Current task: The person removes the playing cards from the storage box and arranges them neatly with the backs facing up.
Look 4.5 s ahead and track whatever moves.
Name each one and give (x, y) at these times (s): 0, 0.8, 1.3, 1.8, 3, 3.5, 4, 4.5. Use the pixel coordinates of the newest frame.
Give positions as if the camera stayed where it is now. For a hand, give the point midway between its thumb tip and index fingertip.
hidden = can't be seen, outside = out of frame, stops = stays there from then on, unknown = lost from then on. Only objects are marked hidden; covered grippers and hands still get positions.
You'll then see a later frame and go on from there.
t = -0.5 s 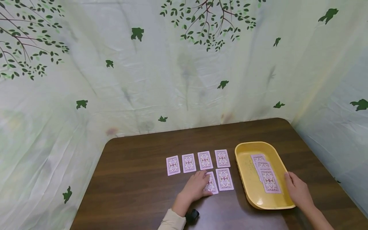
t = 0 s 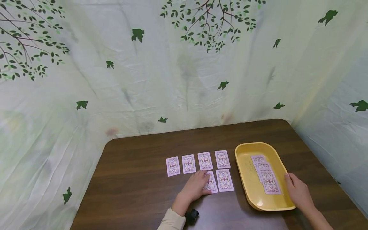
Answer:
left hand: (205, 183) (206, 182) (225, 172) (258, 167) (268, 180) (267, 182) (267, 185) (268, 187)

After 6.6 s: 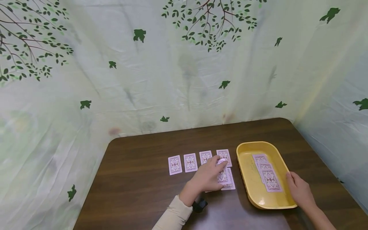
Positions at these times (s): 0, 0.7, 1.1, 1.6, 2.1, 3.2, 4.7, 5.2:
pink-backed playing card: (222, 172) (197, 184) (192, 187) (192, 190) (192, 187) (192, 183) stops
left hand: (220, 172) (195, 185) (189, 189) (189, 191) (187, 188) (188, 185) (259, 173) (270, 178)

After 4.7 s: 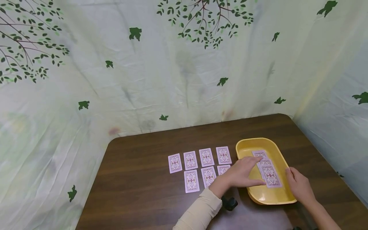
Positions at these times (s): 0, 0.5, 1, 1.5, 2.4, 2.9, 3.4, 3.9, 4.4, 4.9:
pink-backed playing card: (271, 176) (271, 176) (270, 179) (271, 180) (271, 182) (270, 182) (271, 182) (272, 180) (270, 178) (254, 173)
left hand: (258, 169) (269, 174) (266, 179) (265, 183) (269, 183) (268, 185) (270, 186) (271, 183) (268, 181) (252, 175)

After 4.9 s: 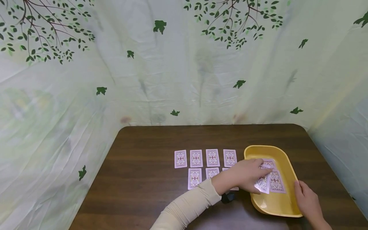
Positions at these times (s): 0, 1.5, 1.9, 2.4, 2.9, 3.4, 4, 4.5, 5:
pink-backed playing card: (263, 180) (180, 181) stops
left hand: (261, 182) (179, 182) (175, 184) (175, 184) (175, 182) (176, 181) (210, 167) (252, 163) (271, 179)

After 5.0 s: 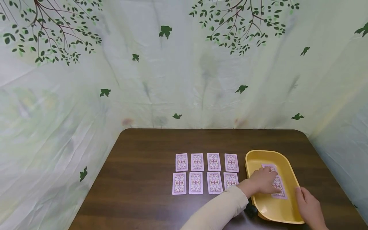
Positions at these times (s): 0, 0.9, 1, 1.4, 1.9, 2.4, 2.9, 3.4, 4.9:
pink-backed playing card: (278, 187) (277, 190) (277, 191) (277, 192) (276, 196) (276, 197) (277, 198) (279, 197) (249, 186)
left hand: (273, 184) (272, 193) (272, 194) (272, 197) (272, 196) (272, 196) (274, 200) (275, 202) (247, 188)

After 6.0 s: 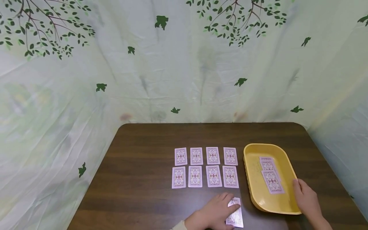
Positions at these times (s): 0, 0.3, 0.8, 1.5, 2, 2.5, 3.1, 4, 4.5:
pink-backed playing card: (233, 212) (234, 212) (233, 208) (233, 204) (233, 203) (232, 202) (233, 202) (233, 200) (232, 199)
left hand: (232, 216) (232, 216) (231, 211) (230, 207) (230, 206) (229, 204) (231, 201) (274, 188) (272, 187)

